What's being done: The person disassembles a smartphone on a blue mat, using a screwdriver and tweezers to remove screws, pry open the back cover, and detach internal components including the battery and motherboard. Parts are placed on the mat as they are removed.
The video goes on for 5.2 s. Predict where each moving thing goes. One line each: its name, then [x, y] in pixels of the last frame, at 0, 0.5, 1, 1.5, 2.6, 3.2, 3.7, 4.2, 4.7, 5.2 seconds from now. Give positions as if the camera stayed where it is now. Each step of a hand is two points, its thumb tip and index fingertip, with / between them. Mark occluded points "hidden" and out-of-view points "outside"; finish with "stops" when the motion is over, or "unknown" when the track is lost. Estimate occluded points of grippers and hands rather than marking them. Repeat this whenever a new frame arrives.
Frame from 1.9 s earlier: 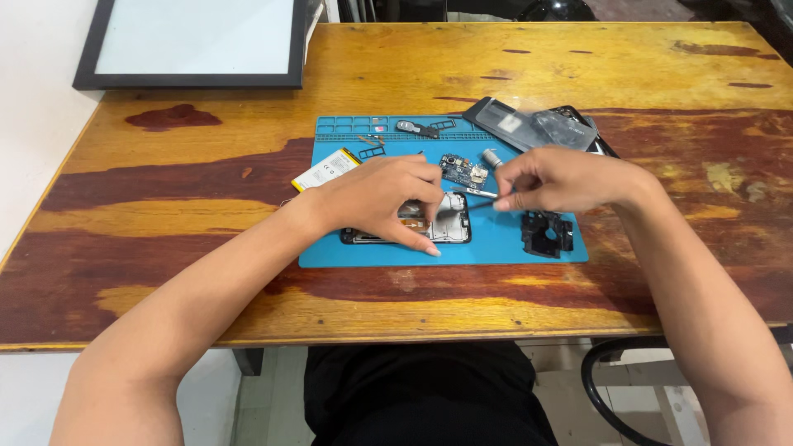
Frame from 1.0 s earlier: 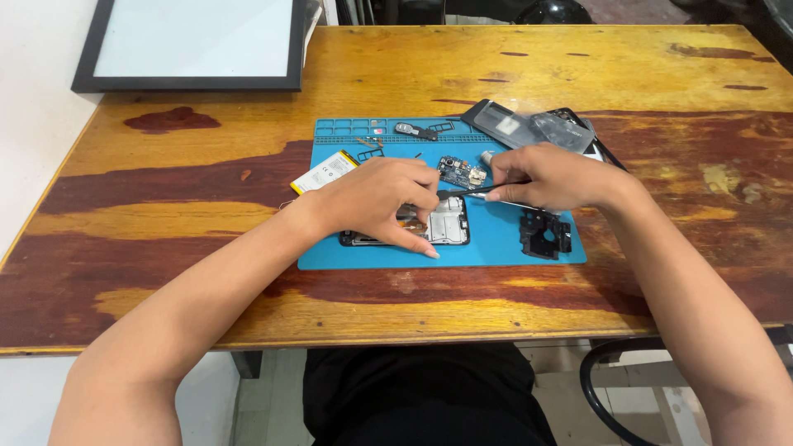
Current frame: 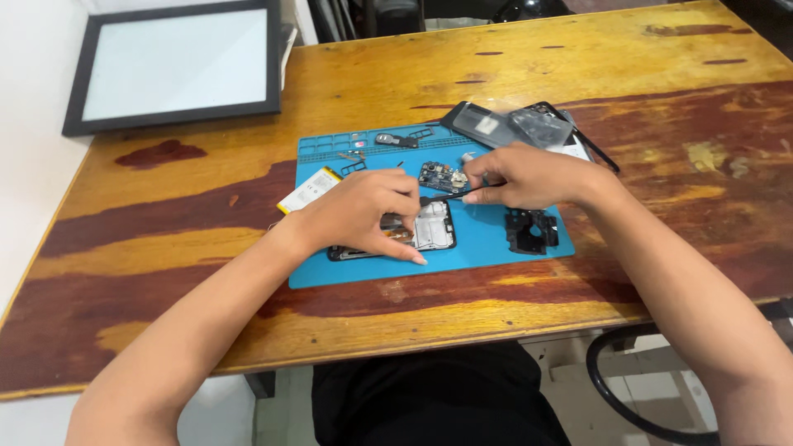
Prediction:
black cleaning brush: [473, 190] [470, 189] [482, 190] [455, 231] [483, 153] [464, 179] [456, 184] [463, 182] [455, 201] [460, 221]
left hand: [417, 264]/[397, 231] [419, 264]/[396, 230] [415, 266]/[416, 205] [389, 270]/[392, 205] [397, 261]/[389, 198] [401, 261]/[391, 198] [402, 262]/[390, 199] [399, 260]/[392, 199] [388, 228]/[372, 189] [359, 224]/[339, 194]
right hand: [466, 202]/[486, 196] [469, 202]/[489, 198] [479, 202]/[504, 198] [463, 234]/[482, 226] [490, 154]/[522, 169] [469, 185]/[501, 194] [465, 188]/[493, 196] [467, 188]/[493, 194] [479, 210]/[468, 202] [474, 218]/[478, 215]

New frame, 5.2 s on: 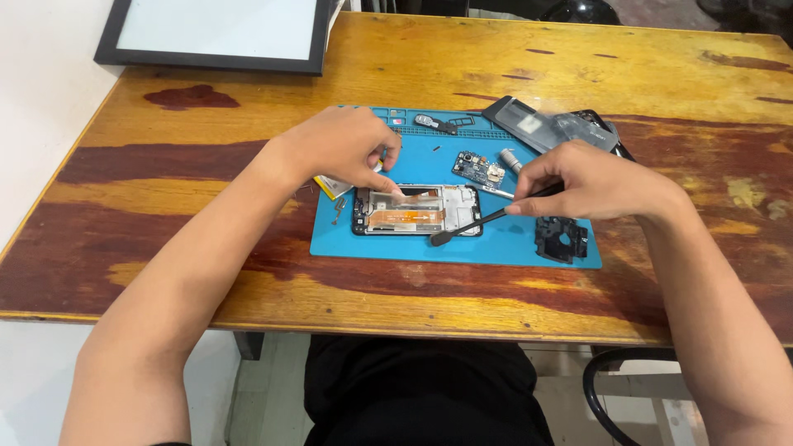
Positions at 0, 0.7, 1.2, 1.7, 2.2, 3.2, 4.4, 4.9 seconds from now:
black cleaning brush: [498, 214] [467, 209] [430, 225] [466, 219] [540, 181] [522, 158] [470, 170] [430, 180]
left hand: [393, 202]/[377, 169] [393, 202]/[372, 172] [392, 201]/[372, 172] [393, 202]/[376, 172] [397, 201]/[381, 171] [360, 212]/[374, 119] unknown
right hand: [514, 214]/[516, 211] [487, 211]/[498, 199] [456, 233]/[470, 223] [496, 220]/[532, 213] [559, 169]/[559, 147] [554, 144]/[562, 139] [515, 171]/[534, 186] [469, 191]/[463, 184]

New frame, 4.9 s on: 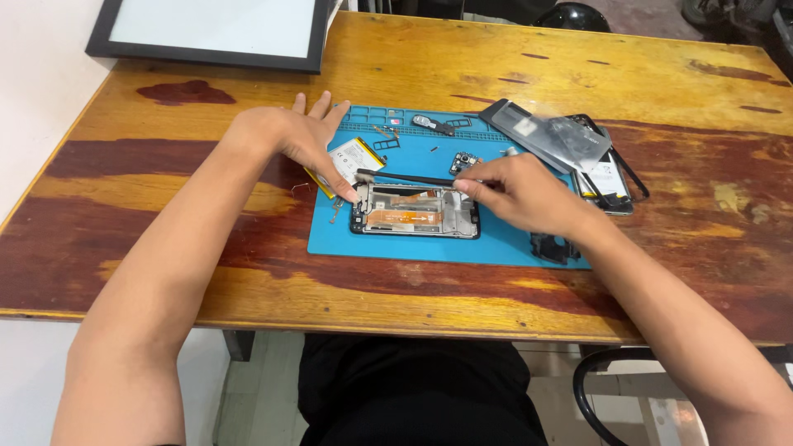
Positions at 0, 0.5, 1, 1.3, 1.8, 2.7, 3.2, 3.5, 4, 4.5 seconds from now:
phone midframe with orange flex cables: [415, 211] [415, 211] [415, 211] [415, 211] [415, 211] [415, 211] [415, 211] [418, 215] [421, 219] [450, 249]
black cleaning brush: [426, 180] [431, 176] [422, 185] [426, 186] [520, 115] [494, 129] stops
metal pry tool: [520, 200] [520, 200] [520, 200] [520, 200] [520, 200] [502, 192] [509, 164] [501, 150] [511, 142] [516, 138]
left hand: [347, 206]/[339, 104] [360, 174]/[338, 105] [358, 191]/[339, 101] [359, 192]/[340, 103] [362, 193]/[344, 103] [363, 195]/[345, 103] [375, 204]/[396, 119] [389, 220]/[387, 180] [410, 207]/[385, 186] [434, 229]/[446, 205]
right hand: [465, 191]/[459, 183] [467, 186]/[462, 174] [454, 194]/[448, 174] [464, 192]/[457, 176] [545, 111]/[554, 118] [514, 202]/[509, 187] [511, 163]/[491, 145] [505, 145]/[495, 126] [516, 130]/[531, 94] [523, 126]/[539, 94]

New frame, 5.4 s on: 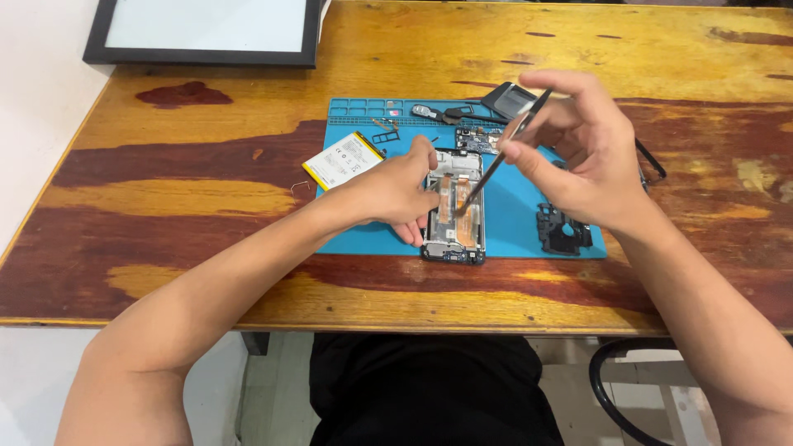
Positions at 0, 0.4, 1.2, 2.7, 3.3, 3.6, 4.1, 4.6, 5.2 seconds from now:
phone midframe with orange flex cables: [454, 207] [453, 206] [452, 206] [451, 206] [457, 214] [445, 223] [434, 212] stops
metal pry tool: [503, 152] [485, 186] [459, 222] [483, 231] [523, 163] [528, 157] [514, 178] [532, 172] [512, 140]
left hand: [435, 198]/[430, 171] [446, 207]/[430, 182] [438, 228]/[427, 183] [438, 226]/[427, 185] [489, 274]/[442, 171] [428, 279]/[452, 184] [385, 242]/[442, 181] [426, 165]/[419, 157] [406, 142]/[386, 132]
right hand: [507, 152]/[526, 83] [484, 193]/[492, 149] [465, 221]/[469, 191] [473, 270]/[460, 246] [518, 176]/[526, 169] [522, 178]/[526, 156] [523, 184]/[507, 175] [517, 181]/[519, 164] [487, 163]/[498, 127]

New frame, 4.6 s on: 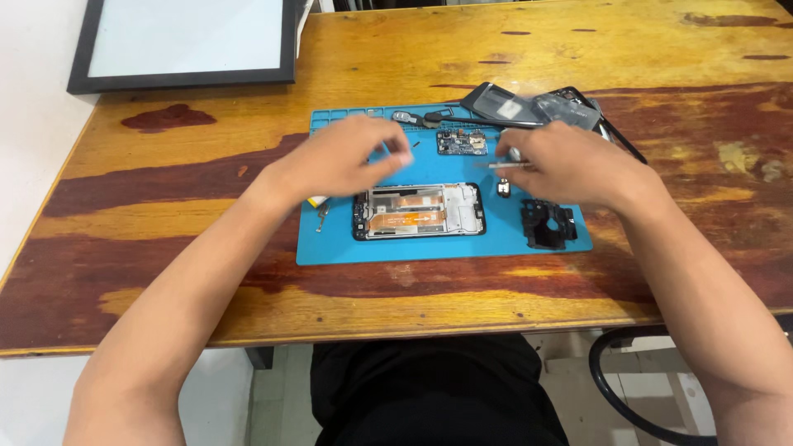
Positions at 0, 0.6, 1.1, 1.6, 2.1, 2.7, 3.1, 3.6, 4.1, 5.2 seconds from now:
phone midframe with orange flex cables: [419, 211] [419, 211] [419, 211] [423, 210] [429, 192] [392, 133] [418, 200] [428, 215] [436, 226] [436, 230]
metal pry tool: [518, 165] [498, 135] [496, 135] [503, 136] [505, 146] [501, 119] [475, 129] [462, 167] [463, 171] [456, 179]
left hand: [410, 165]/[404, 158] [391, 144]/[370, 135] [402, 146]/[383, 142] [429, 259]/[435, 174] [434, 222]/[438, 151] [361, 75]/[428, 98] [394, 95]/[469, 128] [399, 123]/[458, 159] [411, 136]/[465, 173] [405, 135]/[472, 165]
right hand: [502, 175]/[505, 158] [473, 160]/[482, 123] [470, 168]/[488, 131] [480, 161]/[503, 149] [487, 161]/[498, 147] [492, 122]/[492, 124] [475, 132]/[471, 126] [452, 171]/[438, 143] [455, 178]/[438, 149] [453, 187]/[432, 163]

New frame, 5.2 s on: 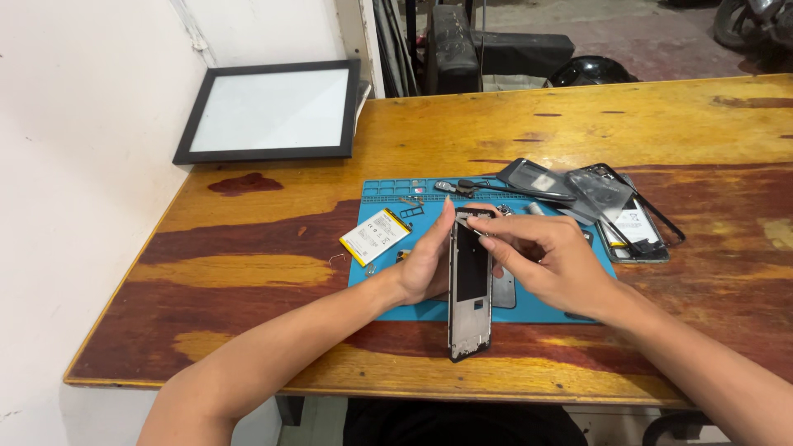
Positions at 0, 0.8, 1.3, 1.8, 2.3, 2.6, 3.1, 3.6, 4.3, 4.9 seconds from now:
phone midframe with orange flex cables: [471, 285] [462, 260] [459, 260] [460, 261] [461, 261] [461, 262] [460, 263] [458, 260] [449, 248] [438, 234]
metal pry tool: [491, 240] [489, 242] [482, 230] [485, 233] [480, 244] [480, 243] [479, 244] [478, 246] [467, 272] [472, 296]
left hand: [444, 200]/[505, 226] [436, 183]/[493, 202] [432, 177]/[502, 214] [434, 186]/[483, 226] [439, 184]/[502, 198] [438, 183]/[500, 197] [437, 184]/[498, 199] [435, 180]/[498, 199] [414, 168]/[483, 187] [398, 165]/[462, 173]
right hand: [488, 247]/[468, 225] [488, 253]/[470, 227] [484, 238]/[463, 202] [483, 237]/[464, 202] [475, 242]/[457, 216] [474, 241]/[457, 211] [474, 240]/[457, 211] [472, 245]/[453, 216] [462, 274]/[437, 251] [468, 300]/[436, 273]

